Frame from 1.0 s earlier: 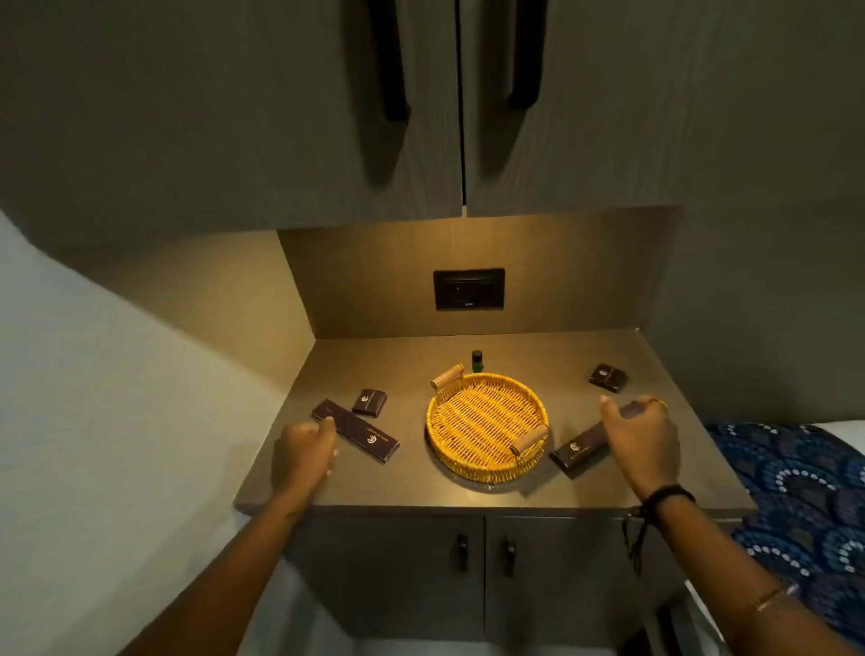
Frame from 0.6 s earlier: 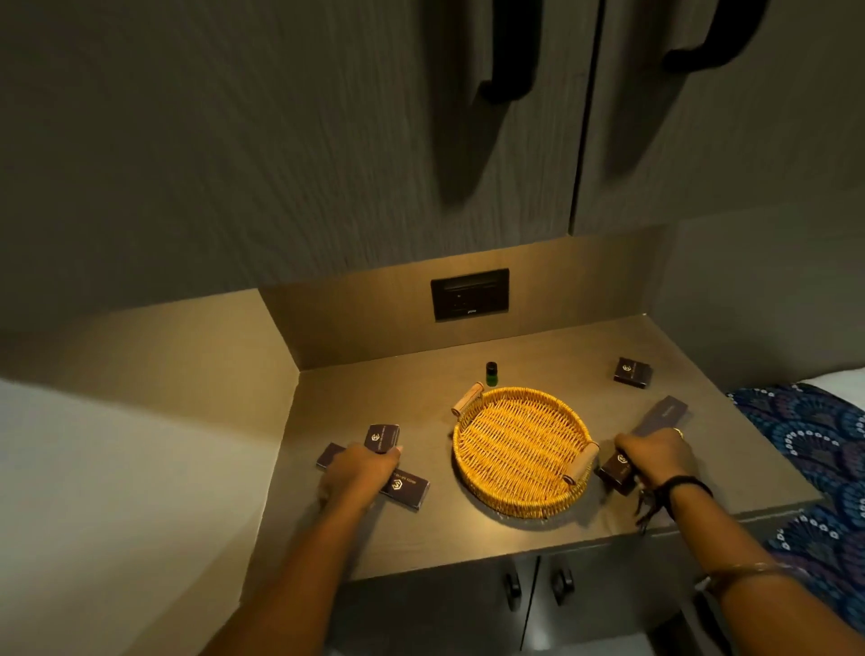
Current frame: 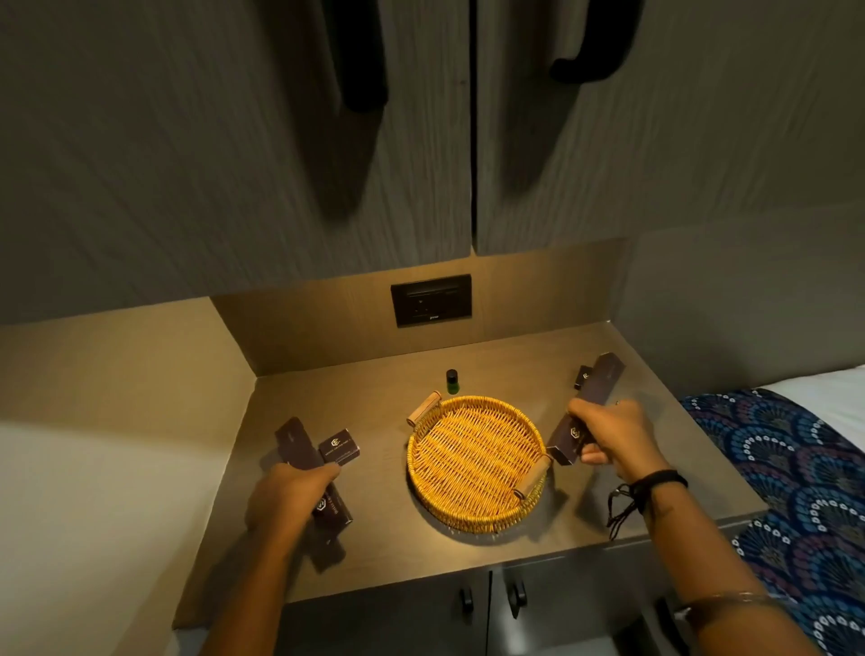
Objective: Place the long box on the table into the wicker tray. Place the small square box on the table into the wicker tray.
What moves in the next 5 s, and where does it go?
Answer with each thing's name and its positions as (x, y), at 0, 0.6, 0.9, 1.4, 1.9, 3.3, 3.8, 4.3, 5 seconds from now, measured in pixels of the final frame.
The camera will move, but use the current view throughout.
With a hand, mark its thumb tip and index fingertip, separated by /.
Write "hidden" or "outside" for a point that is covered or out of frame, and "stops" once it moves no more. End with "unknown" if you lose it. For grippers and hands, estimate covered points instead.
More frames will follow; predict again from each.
long brown box: (314, 476) (464, 415) (460, 410) (462, 414) (462, 415) (452, 429) stops
long brown box: (587, 408) (515, 413) (510, 425) (515, 438) (513, 442) (507, 459) stops
small square brown box: (584, 377) (584, 377) (584, 377) (584, 377) (584, 377) (586, 377) (579, 408) (567, 417) (472, 432)
left hand: (336, 467)/(315, 487) (476, 436)/(455, 415) (455, 433)/(443, 414) (452, 431)/(447, 414) (453, 436)/(447, 416) (348, 470)/(334, 432) (353, 470)/(334, 425) (357, 470)/(335, 427) (359, 475)/(334, 427)
right hand: (570, 408)/(577, 420) (492, 410)/(508, 422) (491, 424)/(507, 436) (493, 441)/(498, 446) (486, 449)/(494, 458) (583, 391)/(578, 363) (563, 391)/(589, 397) (560, 415)/(576, 416) (477, 419)/(482, 426)

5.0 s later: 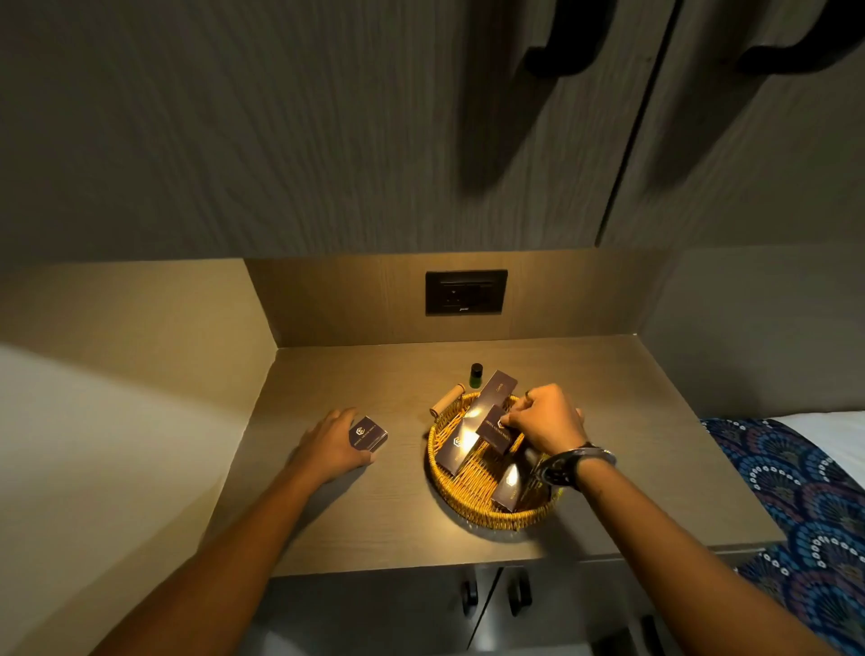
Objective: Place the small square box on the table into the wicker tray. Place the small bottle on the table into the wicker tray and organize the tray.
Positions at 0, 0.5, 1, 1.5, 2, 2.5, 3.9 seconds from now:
small square brown box: (499, 429) (489, 453) stops
small square brown box: (368, 434) (366, 436) (414, 395) (499, 411) (511, 419) (506, 424) (506, 424)
small green bottle with black cap: (476, 375) (476, 375) (476, 375) (476, 375) (476, 375) (476, 375) (514, 394)
left hand: (377, 458)/(354, 408) (377, 457)/(352, 413) (412, 418)/(391, 352) (483, 432)/(475, 349) (437, 373)/(418, 329) (437, 371)/(432, 348) (461, 387)/(454, 395)
right hand: (504, 416)/(509, 424) (501, 439)/(505, 445) (455, 377)/(457, 385) (496, 400)/(493, 394) (512, 405)/(516, 415) (506, 367)/(505, 375) (512, 406)/(518, 401)

